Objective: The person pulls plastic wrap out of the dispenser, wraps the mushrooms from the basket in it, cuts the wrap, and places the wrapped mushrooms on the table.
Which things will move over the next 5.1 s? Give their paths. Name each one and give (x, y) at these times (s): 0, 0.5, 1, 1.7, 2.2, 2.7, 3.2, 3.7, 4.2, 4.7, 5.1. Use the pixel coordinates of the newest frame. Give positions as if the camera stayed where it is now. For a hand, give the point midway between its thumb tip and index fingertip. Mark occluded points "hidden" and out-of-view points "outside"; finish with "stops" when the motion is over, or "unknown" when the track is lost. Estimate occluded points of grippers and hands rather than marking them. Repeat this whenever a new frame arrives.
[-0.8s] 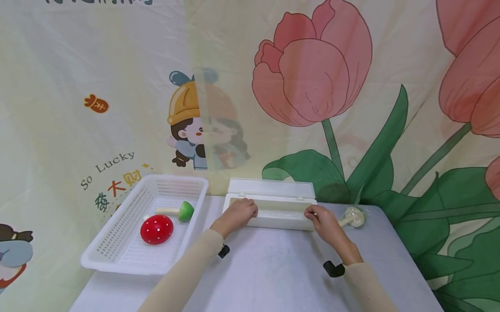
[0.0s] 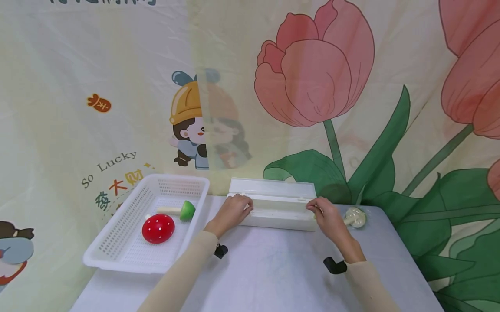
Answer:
clear plastic wrap sheet: (280, 205) (278, 200) (278, 208) (272, 232) (272, 234) (272, 232) (273, 232) (273, 234) (273, 220) (274, 205) (276, 195)
left hand: (250, 209) (245, 194) (242, 210) (240, 246) (241, 245) (241, 234) (243, 239) (244, 242) (235, 219) (233, 200) (234, 187)
right hand: (307, 209) (310, 200) (310, 212) (304, 244) (301, 252) (300, 251) (300, 251) (301, 251) (308, 230) (313, 205) (317, 190)

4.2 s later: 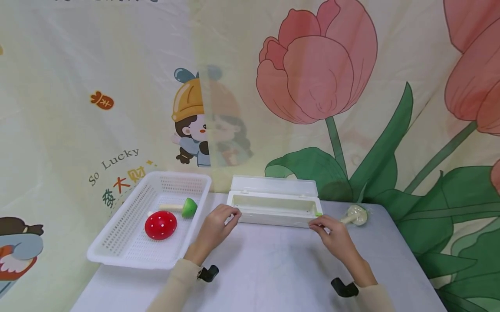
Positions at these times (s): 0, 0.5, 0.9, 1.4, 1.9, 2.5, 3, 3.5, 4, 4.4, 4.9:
clear plastic wrap sheet: (275, 218) (276, 202) (277, 192) (279, 191) (279, 207) (274, 238) (273, 250) stops
left hand: (237, 216) (234, 197) (235, 184) (235, 183) (237, 204) (235, 256) (237, 281) (236, 280) (232, 281) (220, 284) (218, 288)
right hand: (309, 228) (315, 202) (319, 188) (323, 188) (324, 209) (317, 257) (306, 288) (301, 288) (301, 289) (302, 290) (310, 294)

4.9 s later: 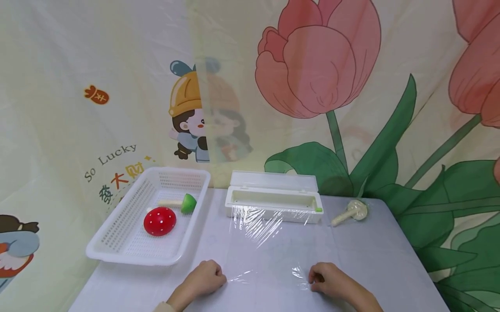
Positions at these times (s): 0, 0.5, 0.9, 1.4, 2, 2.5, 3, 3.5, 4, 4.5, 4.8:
red spotted toy mushroom: (159, 221) (159, 221) (159, 221) (159, 221) (159, 221) (159, 221) (161, 221) (164, 228) (170, 218) (191, 198) (201, 193)
left hand: (218, 284) (219, 277) (200, 229) (176, 192) (167, 187) (155, 200) (154, 214) (151, 228) (151, 224) (168, 210) (180, 211)

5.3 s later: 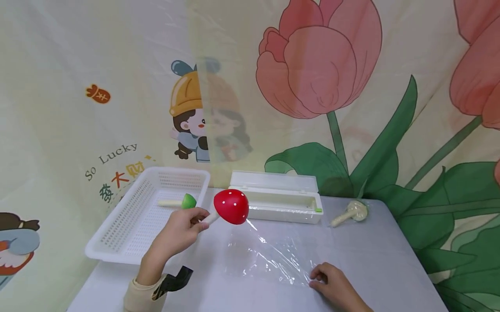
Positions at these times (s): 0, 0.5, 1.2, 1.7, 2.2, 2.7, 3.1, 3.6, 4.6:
red spotted toy mushroom: (229, 208) (263, 223) (281, 251) (286, 259) (284, 262) (284, 260) (284, 260) (285, 260) (282, 254)
left hand: (206, 223) (243, 237) (258, 257) (263, 262) (263, 264) (263, 264) (263, 264) stops
right hand: (310, 283) (309, 284) (310, 285) (319, 292) (318, 285) (318, 285) (316, 284) (315, 267) (296, 256)

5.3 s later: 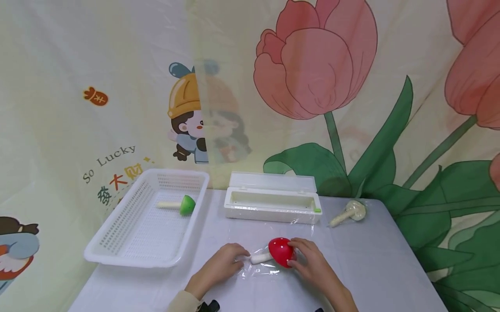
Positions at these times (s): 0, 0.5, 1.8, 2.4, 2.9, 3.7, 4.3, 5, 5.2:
red spotted toy mushroom: (278, 253) (276, 252) (275, 251) (275, 250) (276, 249) (277, 248) (278, 240) stops
clear plastic wrap sheet: (270, 244) (267, 244) (268, 238) (269, 237) (270, 237) stops
left hand: (245, 263) (223, 284) (234, 247) (236, 233) (248, 251) (256, 262) (260, 255) stops
right hand: (286, 255) (284, 253) (283, 252) (283, 251) (283, 248) (291, 244) (287, 233) (297, 231) (297, 233)

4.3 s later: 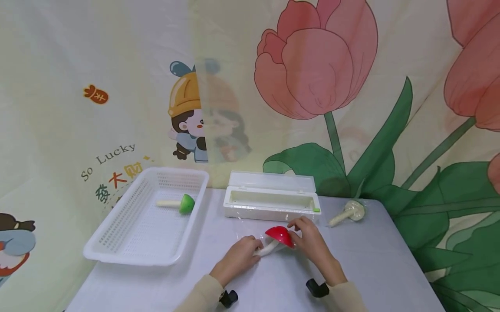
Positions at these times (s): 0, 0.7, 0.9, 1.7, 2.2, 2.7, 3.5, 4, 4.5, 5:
red spotted toy mushroom: (277, 239) (277, 242) (277, 242) (276, 234) (275, 226) (275, 227) (283, 229) stops
clear plastic wrap sheet: (269, 233) (268, 232) (269, 232) (269, 229) (270, 224) (271, 224) (286, 227) stops
left hand: (259, 255) (257, 254) (257, 255) (256, 247) (259, 240) (261, 236) (286, 212) (301, 205) (309, 204) (314, 209)
right hand: (286, 233) (296, 230) (296, 232) (284, 231) (281, 220) (303, 212) (314, 210) stops

